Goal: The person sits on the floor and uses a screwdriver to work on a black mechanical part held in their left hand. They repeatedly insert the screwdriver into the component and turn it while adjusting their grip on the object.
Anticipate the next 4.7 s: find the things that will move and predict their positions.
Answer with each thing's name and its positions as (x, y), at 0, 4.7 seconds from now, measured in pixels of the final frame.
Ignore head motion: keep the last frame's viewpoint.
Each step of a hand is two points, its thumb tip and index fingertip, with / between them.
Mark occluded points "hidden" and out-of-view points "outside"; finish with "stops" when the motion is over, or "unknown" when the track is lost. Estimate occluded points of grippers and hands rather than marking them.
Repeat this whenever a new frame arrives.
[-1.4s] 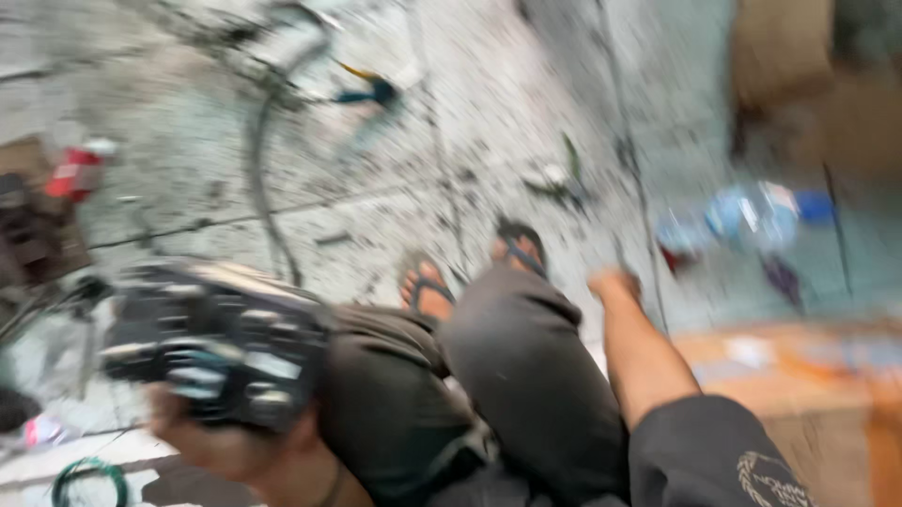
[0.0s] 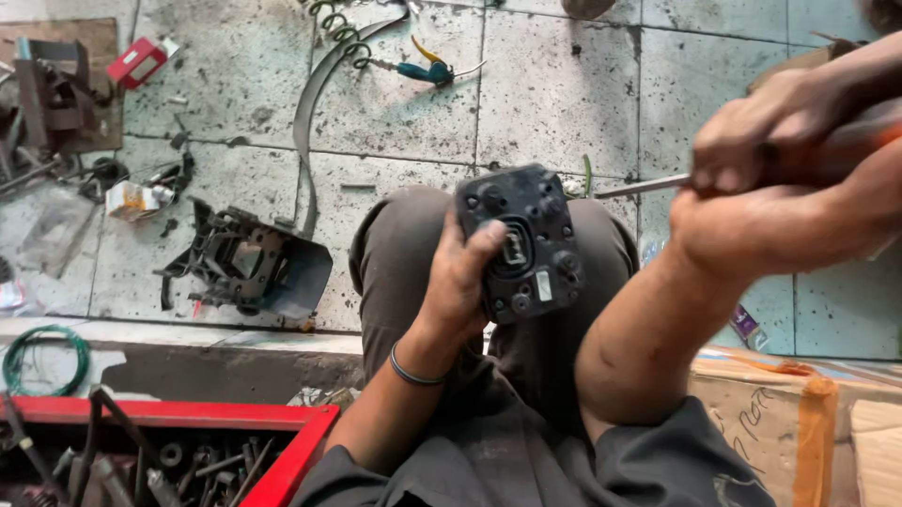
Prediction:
orange-handled screwdriver: (754, 169) (630, 114)
right hand: outside/(805, 136) (662, 65)/(638, 85)

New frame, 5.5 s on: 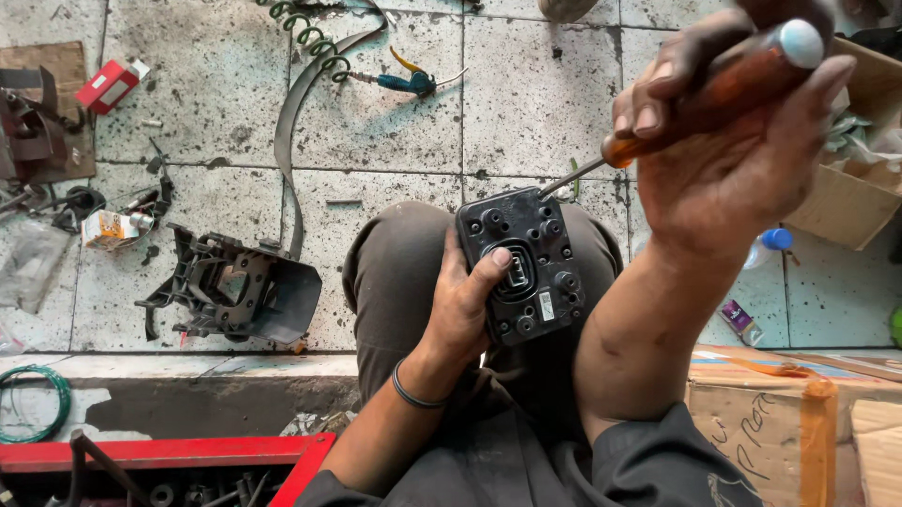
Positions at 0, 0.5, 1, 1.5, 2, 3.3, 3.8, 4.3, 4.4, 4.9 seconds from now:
orange-handled screwdriver: (655, 130) (640, 143) (658, 167) (674, 172) (681, 171) (688, 175) (696, 173) (706, 171) (694, 174) (685, 174)
left hand: (504, 251)/(491, 223) (504, 251)/(495, 222) (503, 259)/(494, 228) (503, 264)/(492, 231) (509, 263)/(494, 230) (514, 259)/(499, 225) (529, 257)/(504, 209) (511, 261)/(495, 222) stops
right hand: (845, 72)/(695, 79) (744, 113)/(752, 16) (738, 165)/(741, 85) (736, 157)/(788, 131) (725, 187)/(720, 141) (742, 150)/(681, 178) unknown

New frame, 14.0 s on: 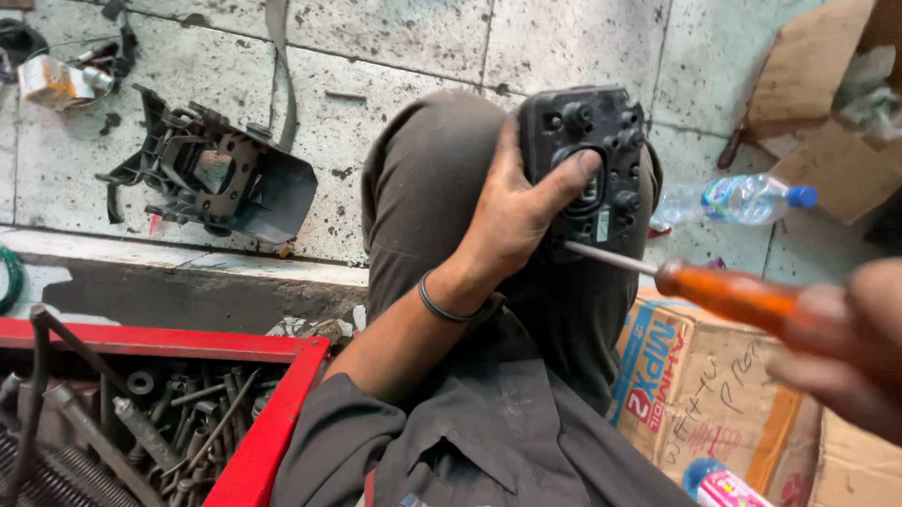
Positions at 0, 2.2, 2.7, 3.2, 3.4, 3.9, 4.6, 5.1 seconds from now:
orange-handled screwdriver: (700, 287) hidden (680, 263) (743, 173) (780, 120) (727, 141) (731, 140) outside
left hand: (586, 158)/(562, 119) (588, 140)/(549, 86) (581, 146)/(559, 97) (536, 133)/(540, 89) (535, 136)/(539, 94) (539, 133)/(537, 93) stops

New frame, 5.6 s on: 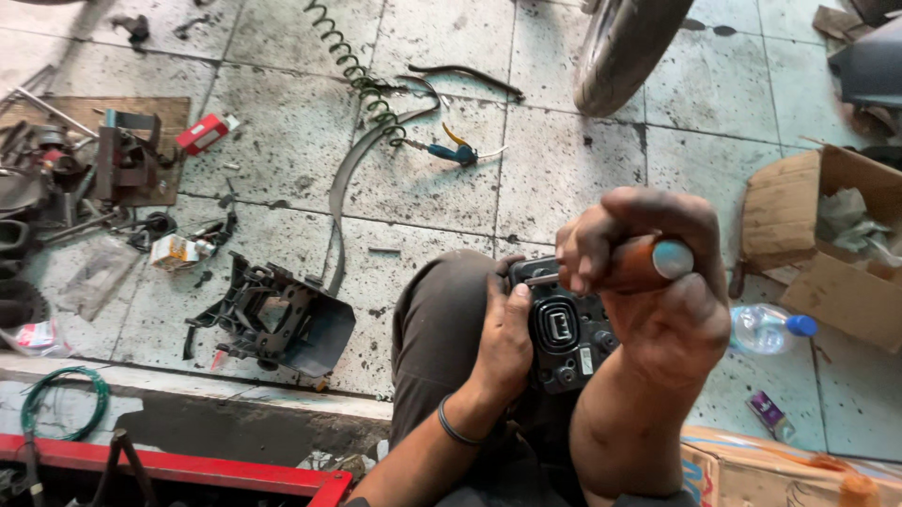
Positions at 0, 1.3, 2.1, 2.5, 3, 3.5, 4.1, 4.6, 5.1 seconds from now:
orange-handled screwdriver: (613, 268) (577, 298) (575, 284) (568, 287) (572, 285) (576, 283) (570, 290) stops
right hand: (677, 287)/(626, 209) (665, 317)/(641, 252) (635, 255)/(617, 260) (606, 289)/(609, 261) (626, 284)/(626, 266) (632, 294)/(598, 265) (627, 304)/(631, 247) (641, 284)/(624, 274) (644, 284)/(613, 280)

